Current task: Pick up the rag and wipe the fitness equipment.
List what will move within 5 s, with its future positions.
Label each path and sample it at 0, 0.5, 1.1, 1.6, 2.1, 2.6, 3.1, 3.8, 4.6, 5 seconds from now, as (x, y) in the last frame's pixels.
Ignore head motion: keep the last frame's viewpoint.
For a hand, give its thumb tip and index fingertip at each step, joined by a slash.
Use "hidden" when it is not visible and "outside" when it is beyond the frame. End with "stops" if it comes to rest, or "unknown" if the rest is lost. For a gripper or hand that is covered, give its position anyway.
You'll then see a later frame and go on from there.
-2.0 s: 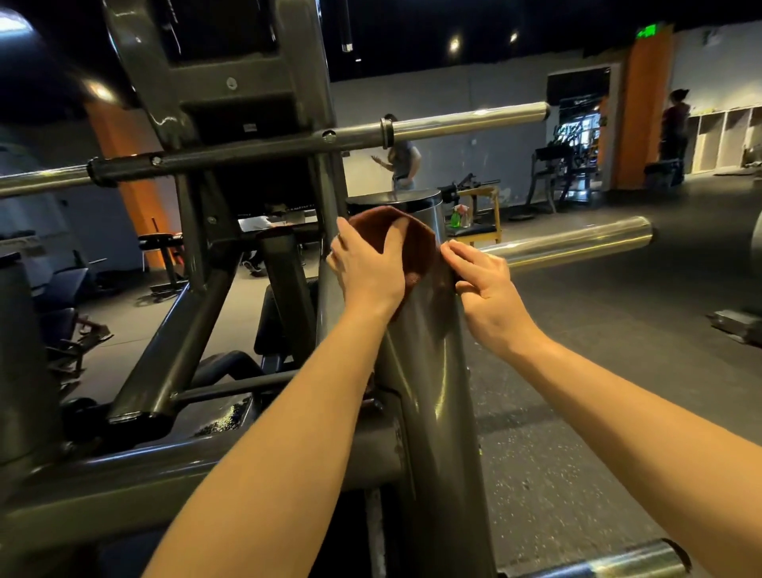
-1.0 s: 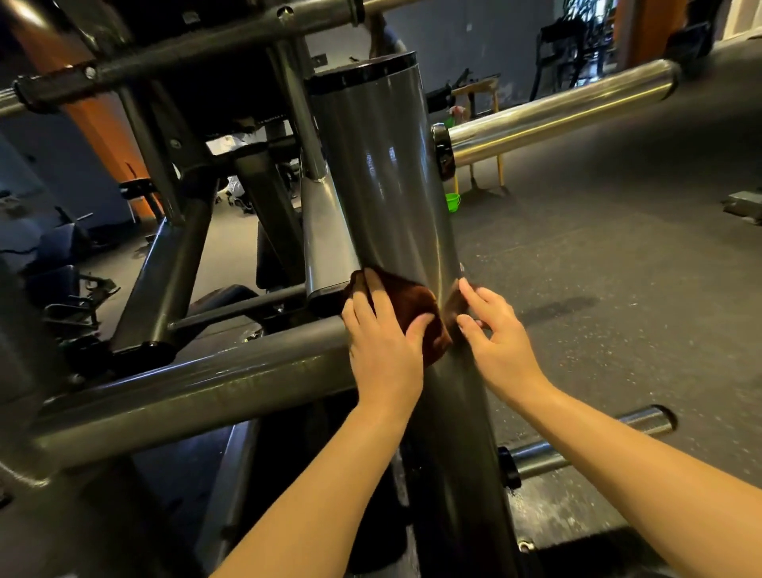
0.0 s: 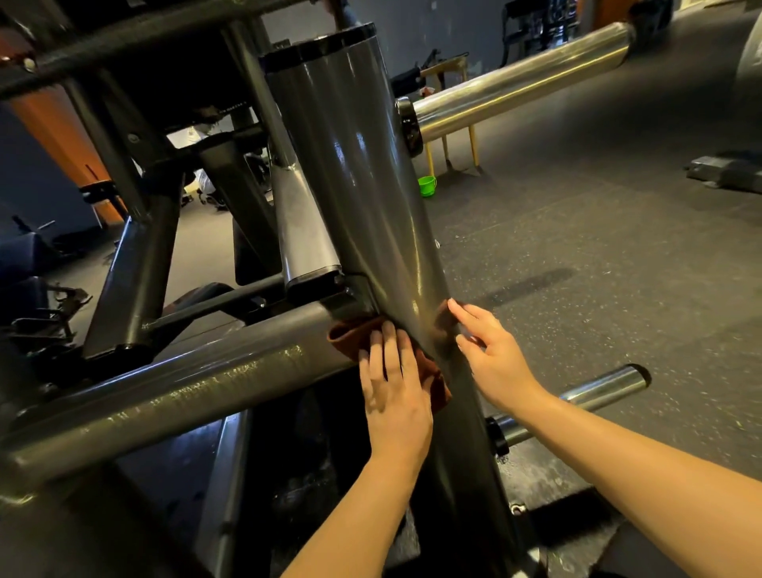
dark reddish-brown rag: (383, 355) (433, 444) (442, 478) (445, 490) (447, 496) (472, 559) (478, 548) (482, 465) (509, 505) (480, 540)
left hand: (425, 378)/(395, 333) (435, 425)/(408, 405) (450, 477)/(431, 449) (456, 487)/(427, 444) (454, 496)/(429, 459) (487, 564)/(463, 535) (456, 529)/(462, 519) (431, 428)/(410, 421) (426, 434)/(408, 426) (429, 436)/(411, 424)
right hand: (461, 338)/(450, 302) (468, 401)/(467, 362) (466, 439)/(481, 400) (469, 446)/(486, 420) (472, 455)/(489, 424) (480, 467)/(489, 433) (464, 537)/(468, 528) (454, 494)/(477, 457) (509, 503)/(501, 498) (493, 495)/(504, 493)

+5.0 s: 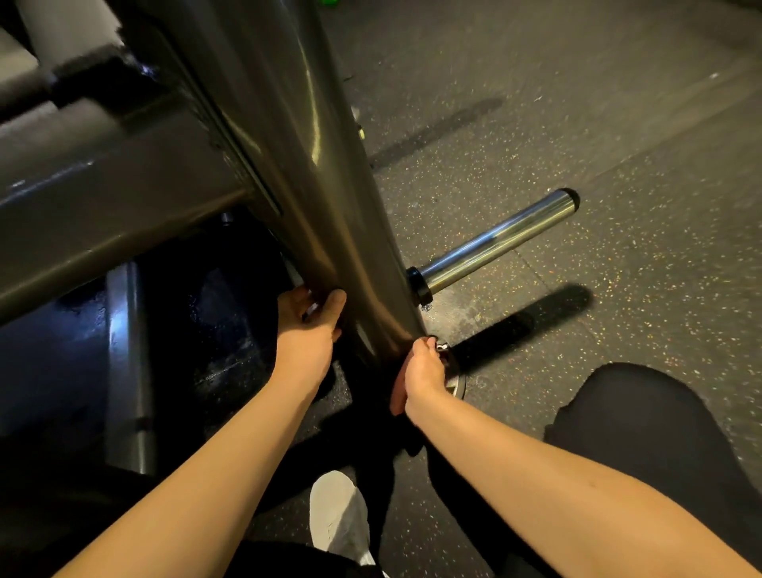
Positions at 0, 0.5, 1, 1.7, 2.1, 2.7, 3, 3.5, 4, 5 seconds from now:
dark reddish-brown rag: (405, 379) (396, 266) (378, 237) (283, 40) (163, 91) (82, 110) (76, 111) (90, 111) outside outside
left hand: (340, 293)/(318, 284) (309, 245)/(293, 242) (302, 236)/(283, 233) (152, 162)/(147, 136) outside outside outside outside outside outside
right hand: (417, 339)/(428, 334) (388, 277)/(405, 246) (365, 259)/(381, 211) (262, 121)/(255, 30) (70, 168)/(74, 118) (81, 163)/outside (104, 168)/outside (123, 172)/(31, 98) outside outside

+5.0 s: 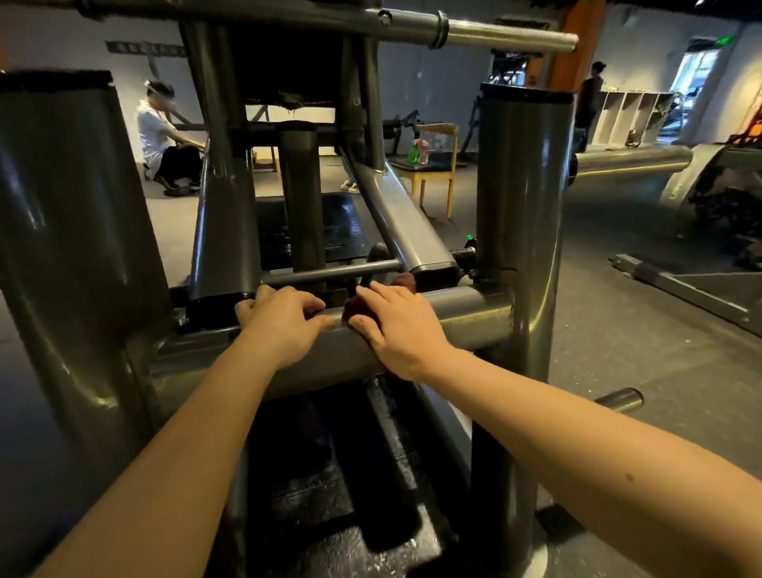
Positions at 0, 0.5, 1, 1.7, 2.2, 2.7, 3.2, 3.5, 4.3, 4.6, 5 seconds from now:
dark reddish-brown rag: (376, 300) (389, 309) (444, 341) (406, 352) (441, 311) (306, 314) (343, 330) (228, 359) (180, 361) (198, 358) (237, 361)
left hand: (335, 308)/(325, 298) (344, 304)/(323, 301) (366, 311)/(340, 300) (363, 311)/(340, 300) (362, 311)/(342, 295) (259, 330)/(246, 308) (220, 351)/(208, 329) (177, 363)/(156, 349) (124, 367)/(108, 359) (118, 369)/(97, 368) (157, 357)/(134, 345)
right hand: (354, 312)/(359, 289) (358, 341)/(361, 303) (401, 340)/(445, 317) (361, 367)/(398, 328) (431, 294)/(421, 289) (285, 321)/(279, 308) (326, 348)/(321, 304) (210, 363)/(194, 311) (181, 390)/(147, 351) (228, 397)/(179, 378) (262, 400)/(214, 370)

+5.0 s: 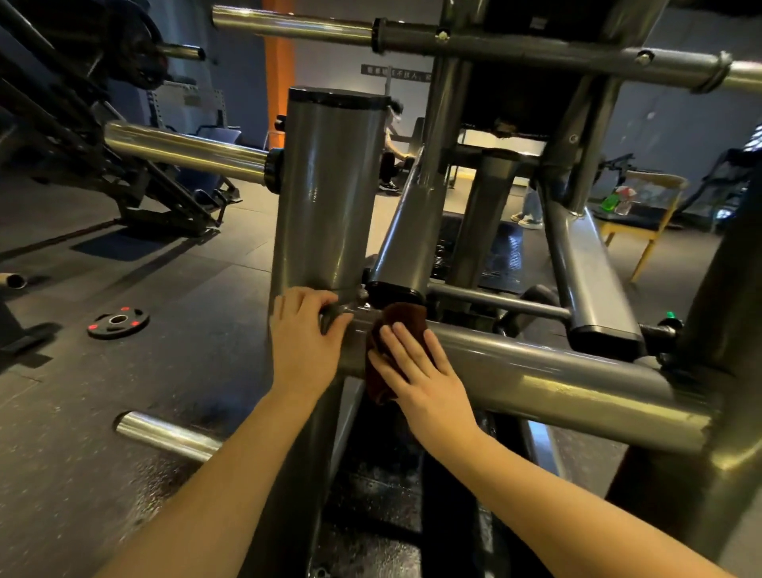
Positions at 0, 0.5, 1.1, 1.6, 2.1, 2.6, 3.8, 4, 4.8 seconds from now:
dark reddish-brown rag: (394, 346) (628, 416) (611, 426) (473, 430) (431, 420) (403, 313) (373, 349) (386, 370) (448, 392)
left hand: (345, 317)/(335, 302) (453, 344)/(442, 318) (456, 342)/(443, 316) (450, 361)/(446, 339) (425, 394)/(410, 383) (424, 320)/(411, 313) (391, 358)/(380, 366) (403, 371)/(390, 382) (466, 388)/(433, 382)
right hand: (400, 387)/(376, 344) (593, 419)/(650, 393) (611, 410)/(678, 425) (473, 416)/(511, 392) (442, 400)/(421, 372) (469, 348)/(465, 320) (473, 368)/(479, 330) (485, 380)/(490, 337) (515, 386)/(505, 344)

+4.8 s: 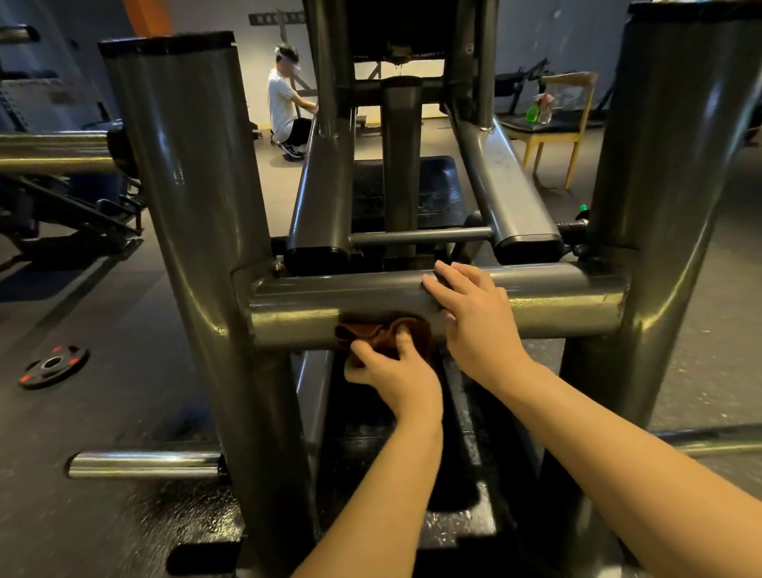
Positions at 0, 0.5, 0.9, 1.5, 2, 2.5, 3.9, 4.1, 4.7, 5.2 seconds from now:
dark reddish-brown rag: (385, 338) (347, 299) (464, 345) (451, 333) (556, 293) (309, 235) (218, 64) (181, 51) (148, 46) (170, 21)
left hand: (400, 330)/(369, 333) (359, 310)/(340, 300) (451, 358)/(484, 317) (388, 286)/(361, 263) (388, 286)/(364, 262) (237, 256)/(218, 234) (170, 104)/(106, 26) (170, 105)/(105, 24) (173, 99)/(118, 48) (161, 89)/(103, 15)
right hand: (445, 314)/(426, 277) (436, 306)/(429, 275) (474, 325)/(466, 314) (419, 325)/(436, 329) (516, 290)/(526, 282) (315, 208)/(315, 199) (184, 17)/(175, 42) (124, 22)/(131, 41) (134, 55)/(130, 45) (178, 52)/(160, 4)

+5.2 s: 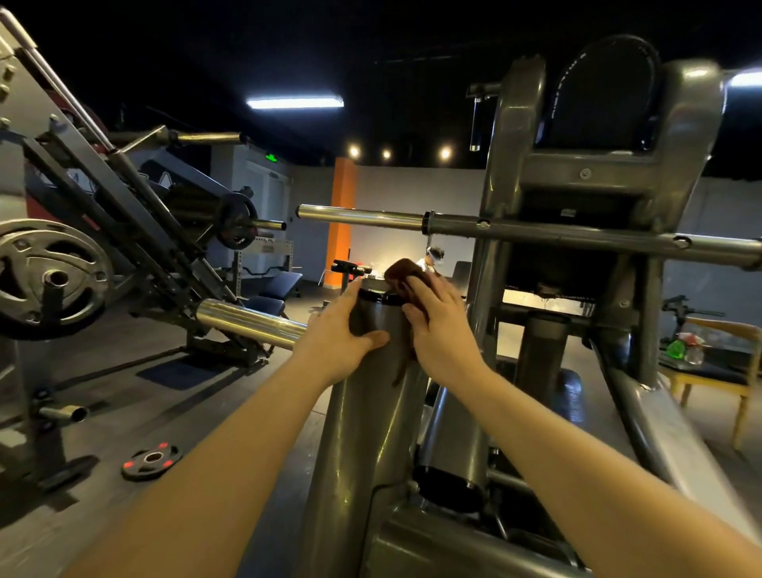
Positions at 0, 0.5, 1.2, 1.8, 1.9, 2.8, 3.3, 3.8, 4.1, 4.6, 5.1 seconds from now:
dark reddish-brown rag: (411, 286) (426, 280) (407, 307) (388, 304) (395, 301) (423, 320) (390, 435) (394, 437) (381, 490) (399, 444) outside
left hand: (393, 333)/(370, 275) (389, 333)/(371, 280) (390, 333)/(368, 280) (384, 333)/(357, 300) (384, 335)/(358, 301) (342, 441)/(335, 401) (324, 492)/(321, 454) (313, 527)/(310, 489) (308, 539)/(311, 502) (304, 563)/(304, 521) outside
right hand: (409, 305)/(408, 275) (414, 287)/(415, 259) (401, 277)/(393, 292) (376, 293)/(376, 295) (384, 293)/(381, 288) (389, 337)/(400, 296) (344, 480)/(350, 429) (355, 473)/(365, 421) (353, 560)/(342, 497) (386, 505)/(371, 446) outside

